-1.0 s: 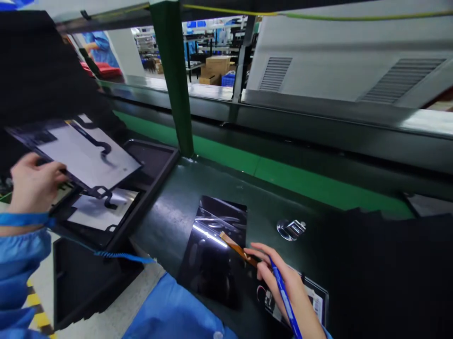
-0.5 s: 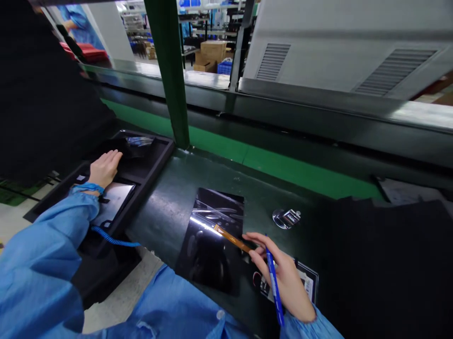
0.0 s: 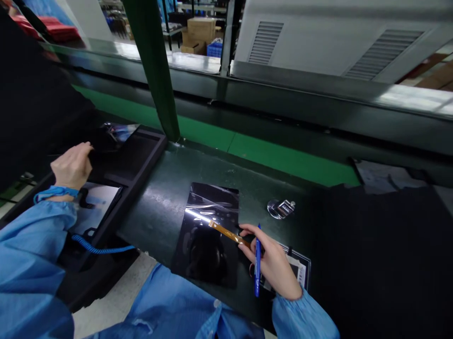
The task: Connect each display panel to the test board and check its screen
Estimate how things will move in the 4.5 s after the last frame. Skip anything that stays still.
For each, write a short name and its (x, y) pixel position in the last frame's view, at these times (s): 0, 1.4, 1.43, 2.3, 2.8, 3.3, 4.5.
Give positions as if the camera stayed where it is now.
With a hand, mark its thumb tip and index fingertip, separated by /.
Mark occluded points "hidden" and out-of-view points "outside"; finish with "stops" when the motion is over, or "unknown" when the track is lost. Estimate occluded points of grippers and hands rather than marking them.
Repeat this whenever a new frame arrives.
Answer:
display panel with black ribbon cable: (96, 143) (163, 165) (163, 165) (163, 165) hidden hidden hidden
display panel with black ribbon cable: (208, 233) (156, 218) (164, 210) (220, 227) (224, 224) (228, 221) (228, 227)
blue pen: (258, 261) (312, 282) (312, 283) (302, 288) (292, 285) (284, 282) (294, 274)
orange test flex cable: (228, 234) (285, 235) (284, 234) (269, 241) (272, 243) hidden (265, 239)
left hand: (92, 157)/(93, 148) (174, 257)/(183, 240) (174, 257)/(183, 240) (222, 225)/(218, 222) unknown
right hand: (243, 242)/(240, 227) (281, 236)/(276, 235) (280, 236)/(275, 234) (269, 242)/(264, 240) (264, 247)/(257, 239) (248, 243)/(246, 242) (266, 239)/(262, 229)

